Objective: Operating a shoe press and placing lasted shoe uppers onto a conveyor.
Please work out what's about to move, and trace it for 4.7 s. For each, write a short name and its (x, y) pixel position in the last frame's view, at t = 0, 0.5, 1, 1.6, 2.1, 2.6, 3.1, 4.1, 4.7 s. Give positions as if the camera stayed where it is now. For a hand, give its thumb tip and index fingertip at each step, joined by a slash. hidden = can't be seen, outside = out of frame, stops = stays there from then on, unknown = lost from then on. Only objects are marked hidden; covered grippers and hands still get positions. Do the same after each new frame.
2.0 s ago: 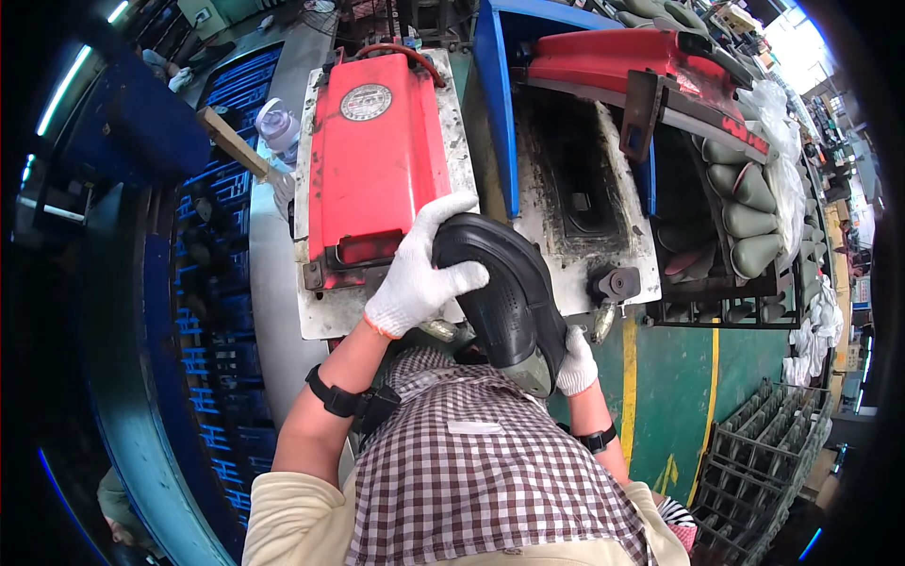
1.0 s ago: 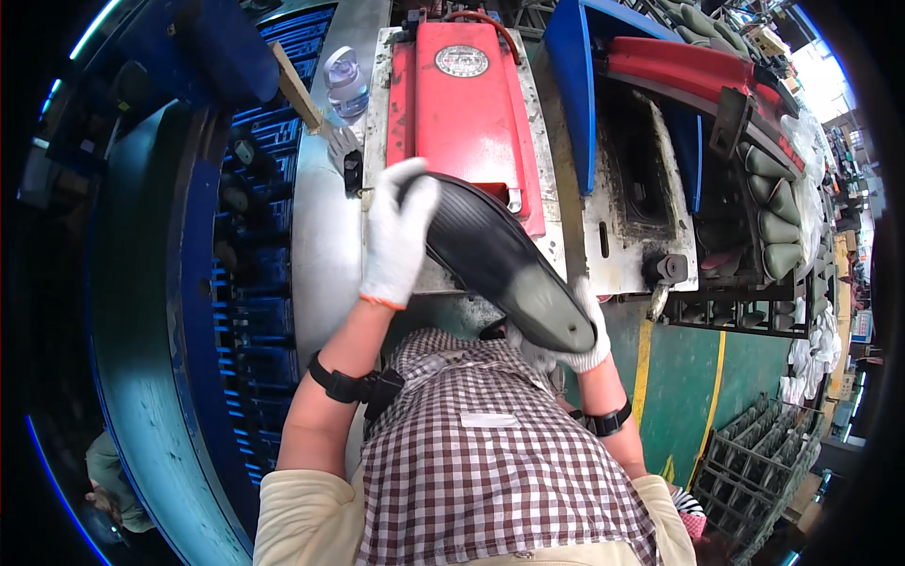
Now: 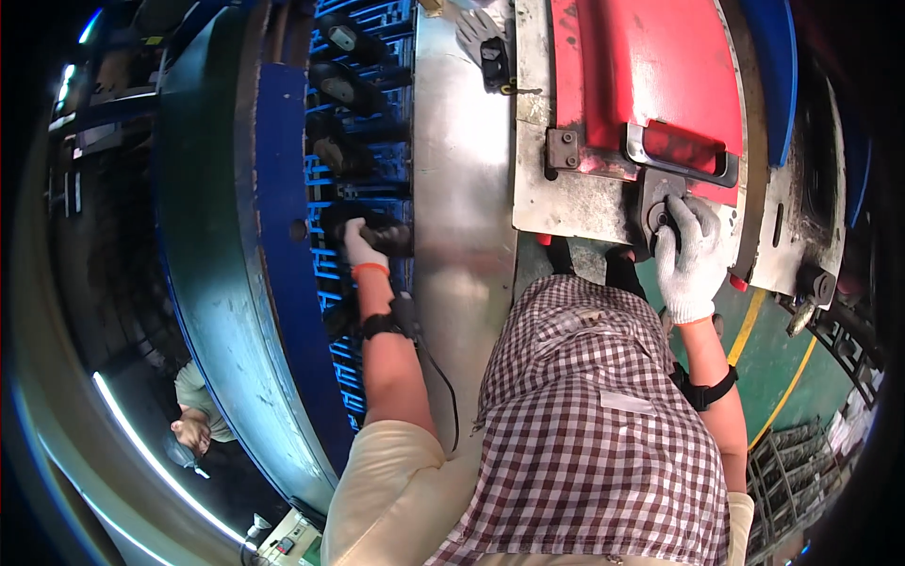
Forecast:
black shoe on a green last: (368, 231) (352, 199) (352, 199) hidden hidden hidden hidden hidden hidden
black shoe on a green last: hidden hidden (357, 296) (446, 229) (827, 216) (821, 155) (830, 188) hidden hidden
left hand: (354, 220)/(359, 224) (334, 256)/(322, 273) (341, 316)/(344, 315) (450, 322)/(464, 237) (807, 219)/(798, 126) unknown
right hand: (669, 229)/(674, 199) (676, 231)/(678, 200) (664, 223)/(669, 197) (666, 250)/(661, 213) (828, 236)/(837, 197) (810, 171)/(823, 141) (840, 226)/(850, 215) (820, 315)/(815, 305) (735, 258)/(724, 258)

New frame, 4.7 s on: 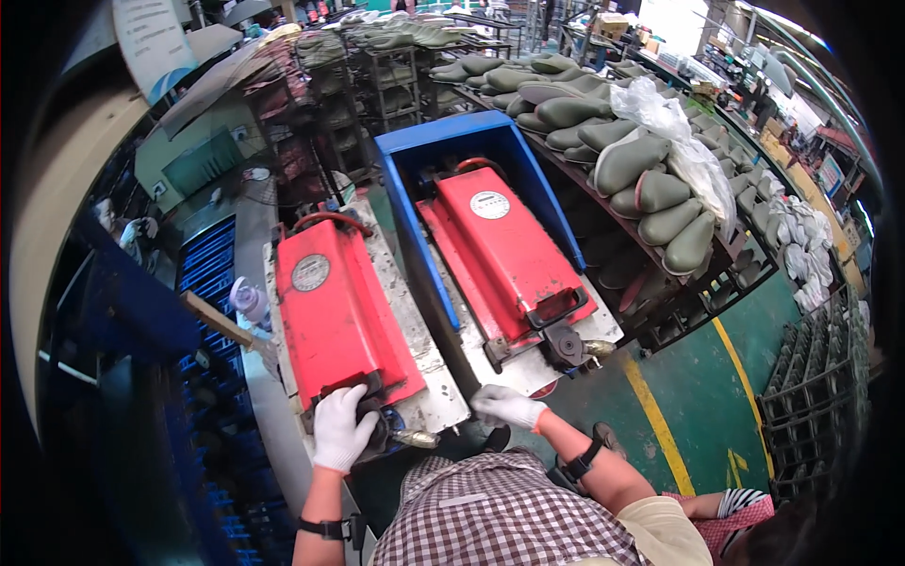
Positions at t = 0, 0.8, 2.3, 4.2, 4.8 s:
left hand: (372, 409)/(360, 387) (401, 391)/(385, 404) stops
right hand: (474, 404)/(475, 409) (398, 441)/(405, 423) (401, 438)/(407, 421) (396, 435)/(402, 420) (395, 433)/(401, 420)

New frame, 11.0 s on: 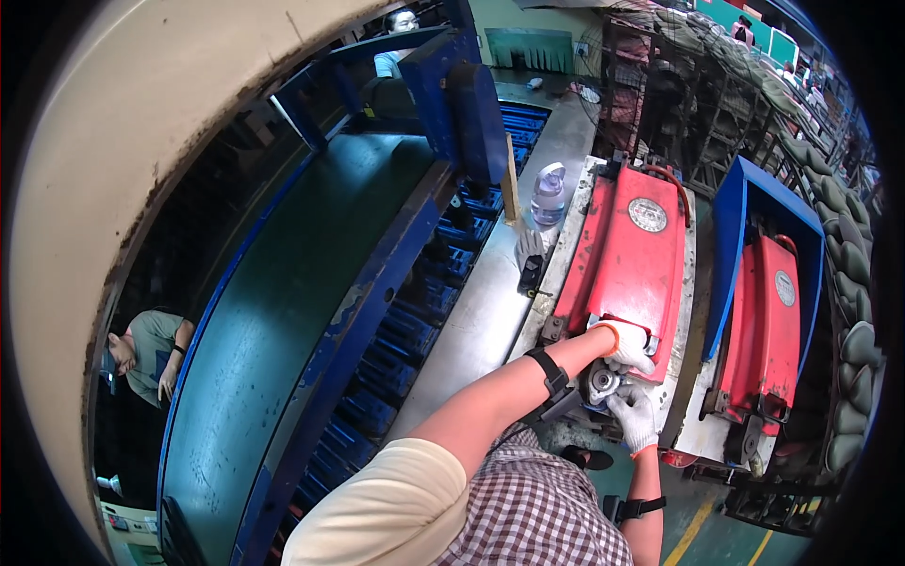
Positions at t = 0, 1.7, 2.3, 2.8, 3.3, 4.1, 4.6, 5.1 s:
black shoe on a green last: hidden hidden (641, 274) (580, 302) (421, 348) (400, 285) stops
black shoe on a green last: hidden hidden hidden hidden hidden hidden (341, 382) (496, 343)
red press lid with silver label: (633, 266) (634, 265) (683, 209) (668, 217) (668, 217) hidden hidden hidden
press latch with brass handle: (609, 386) (586, 391) stops
left hand: (647, 371)/(626, 368) (647, 348)/(635, 336) (666, 247)/(680, 198) (547, 324)/(559, 321) (410, 337)/(411, 337) (324, 367)/(325, 369) (329, 383)/(336, 373) (458, 383)/(486, 359)
right hand: (610, 400)/(615, 399) (577, 411)/(576, 422) (600, 302)/(632, 274) (594, 338)/(594, 311) (606, 374)/(608, 359) (616, 380)/(615, 366) (617, 378)/(616, 365) (558, 384)/(575, 341)

